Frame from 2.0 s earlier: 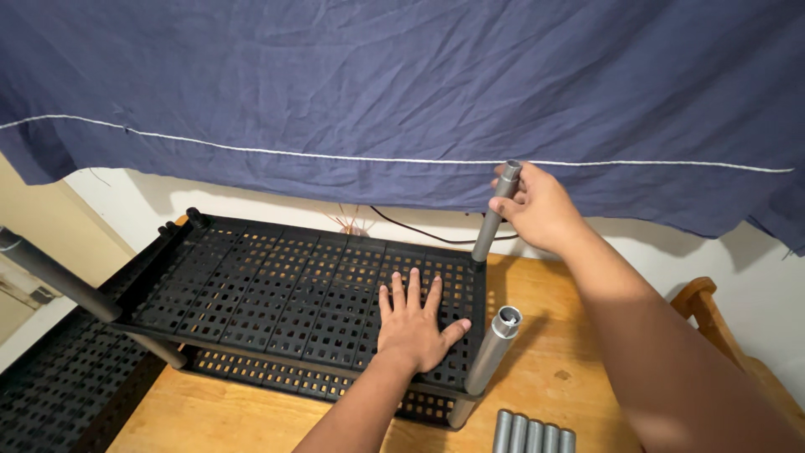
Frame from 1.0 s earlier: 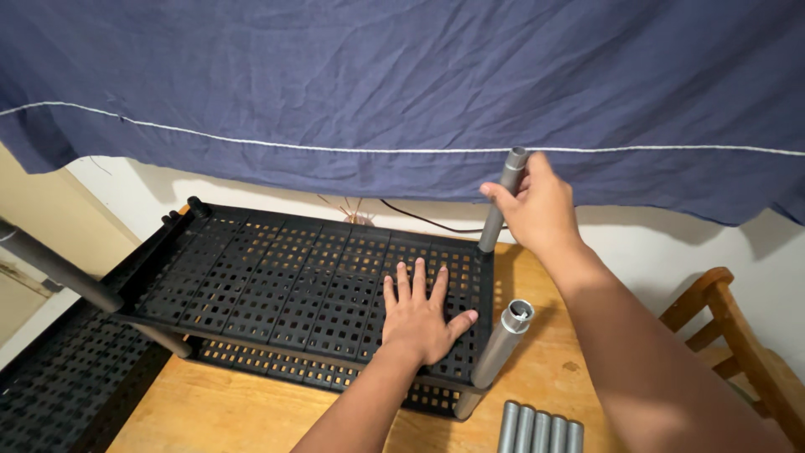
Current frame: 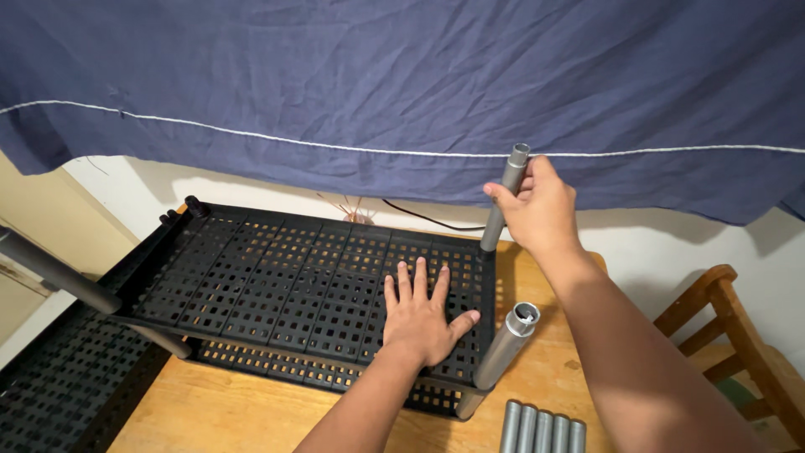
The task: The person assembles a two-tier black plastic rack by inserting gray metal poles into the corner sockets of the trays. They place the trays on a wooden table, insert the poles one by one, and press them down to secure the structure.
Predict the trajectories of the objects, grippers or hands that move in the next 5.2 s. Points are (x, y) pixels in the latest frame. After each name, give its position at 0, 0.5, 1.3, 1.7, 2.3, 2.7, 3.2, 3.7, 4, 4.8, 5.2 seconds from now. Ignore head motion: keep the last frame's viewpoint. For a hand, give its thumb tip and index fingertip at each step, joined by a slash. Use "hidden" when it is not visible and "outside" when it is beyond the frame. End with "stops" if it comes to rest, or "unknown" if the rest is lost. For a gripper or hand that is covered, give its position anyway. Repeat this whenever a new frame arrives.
gray metal pole: (504, 198) (503, 199) (505, 200) (505, 199) (508, 198) (508, 202) (513, 200) (511, 203) (512, 200) (517, 201) (521, 200)
right hand: (488, 185)/(516, 179) (496, 189)/(500, 168) (500, 188)/(499, 159) (497, 186)/(512, 174) (495, 186)/(523, 175) (506, 188)/(511, 171) (498, 178)/(529, 171) (501, 182)/(507, 169) (498, 178)/(523, 174) (516, 189)/(516, 170) (508, 184)/(533, 176)

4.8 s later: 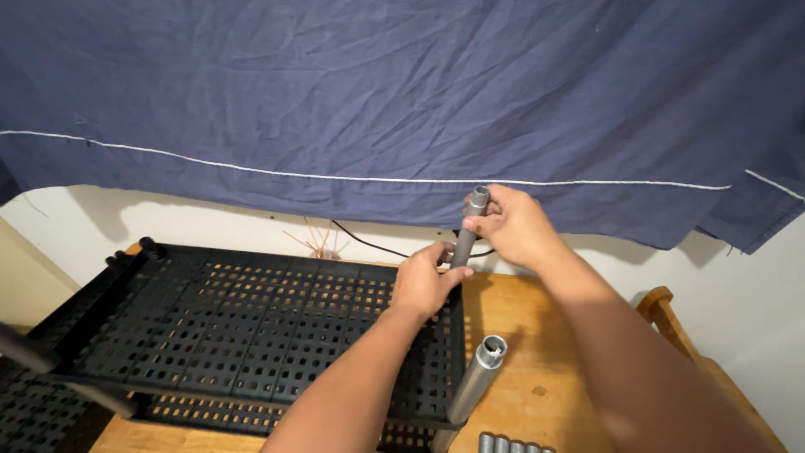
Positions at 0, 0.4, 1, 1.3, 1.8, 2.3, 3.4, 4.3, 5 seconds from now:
left hand: (470, 273)/(452, 248) (465, 266)/(463, 243) (410, 286)/(408, 262) (411, 282)/(408, 259) stops
right hand: (467, 222)/(466, 204) (459, 218)/(482, 211) (463, 222)/(463, 206) (459, 215)/(478, 211) (453, 211)/(479, 205) (460, 214)/(481, 212) (454, 210)/(474, 209) (454, 191)/(474, 186) (444, 188)/(468, 185)

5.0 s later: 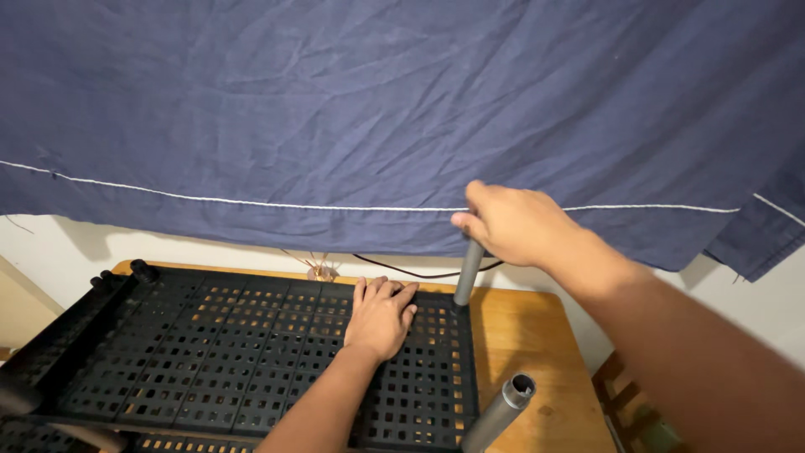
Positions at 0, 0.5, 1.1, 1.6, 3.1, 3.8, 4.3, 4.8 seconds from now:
right hand: (456, 218)/(480, 214) (476, 210)/(485, 209) (457, 235)/(449, 226) (466, 201)/(469, 239) (445, 207)/(460, 226) (449, 223)/(454, 220) (475, 196)/(476, 234) (458, 232)/(458, 220)

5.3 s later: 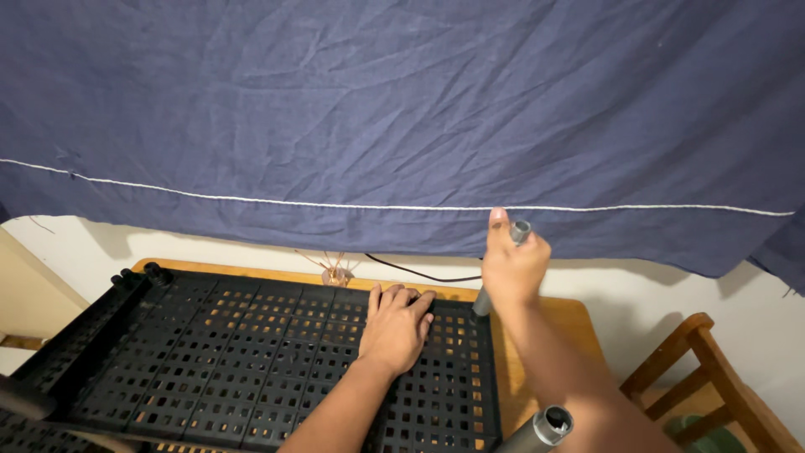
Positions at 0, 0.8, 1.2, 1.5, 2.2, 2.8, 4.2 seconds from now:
left hand: (429, 315)/(431, 292) (429, 317)/(431, 292) (428, 315)/(429, 293) (428, 315)/(429, 291) (427, 316)/(429, 294) (430, 318)/(430, 295) (465, 302)/(454, 275)
right hand: (497, 211)/(491, 244) (476, 209)/(492, 230) (515, 183)/(512, 220) (523, 186)/(504, 224) (483, 210)/(484, 226) (515, 186)/(494, 223) (483, 266)/(500, 255)

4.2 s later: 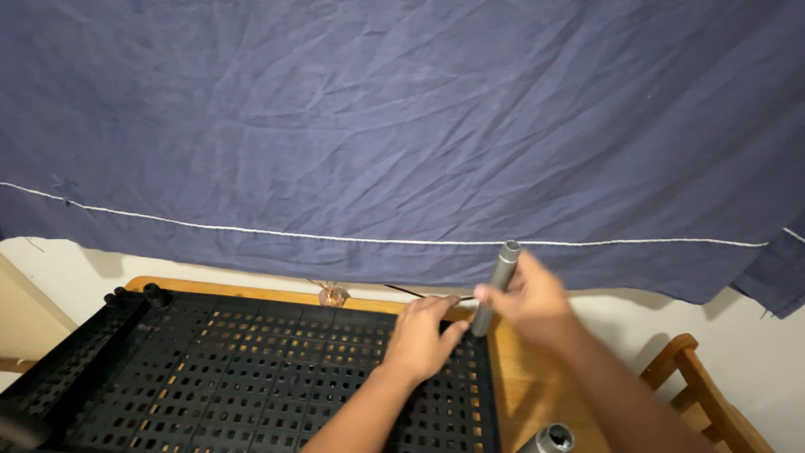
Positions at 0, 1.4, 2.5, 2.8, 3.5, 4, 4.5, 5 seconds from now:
gray metal pole: (494, 288) (496, 287) (505, 292) (504, 287) (505, 293) (511, 299) (509, 300) (505, 296)
left hand: (463, 325)/(452, 298) (513, 308)/(505, 289) (531, 314)/(514, 298) (528, 297)/(524, 304) (530, 308)/(513, 299) (538, 312)/(533, 305) (541, 320)/(516, 283) (527, 306)/(520, 303)
right hand: (481, 291)/(498, 280) (475, 229)/(481, 241) (482, 209)/(482, 240) (503, 206)/(509, 248) (491, 219)/(489, 246) (526, 224)/(511, 264) (495, 235)/(491, 266) (506, 228)/(501, 267)

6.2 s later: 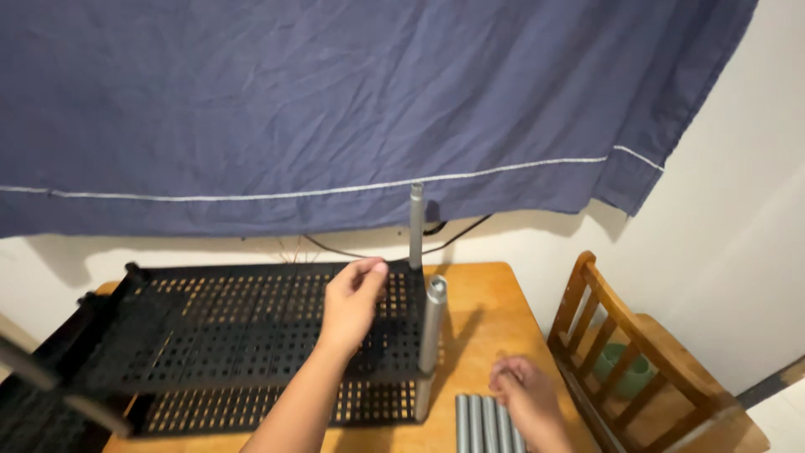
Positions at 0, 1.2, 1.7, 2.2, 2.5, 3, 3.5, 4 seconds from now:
gray metal pole: (463, 428) (463, 428) outside outside outside outside (142, 407) (153, 347)
left hand: (381, 270)/(383, 263) (416, 437)/(410, 433) outside outside outside outside outside/(2, 440) (72, 427)/(115, 428)
right hand: (502, 377)/(498, 375) (515, 422)/(498, 400) (528, 451)/(510, 427) (522, 449)/(503, 429) outside/(467, 432) outside/(327, 424) (226, 399)/(229, 345) (131, 342)/(139, 306)

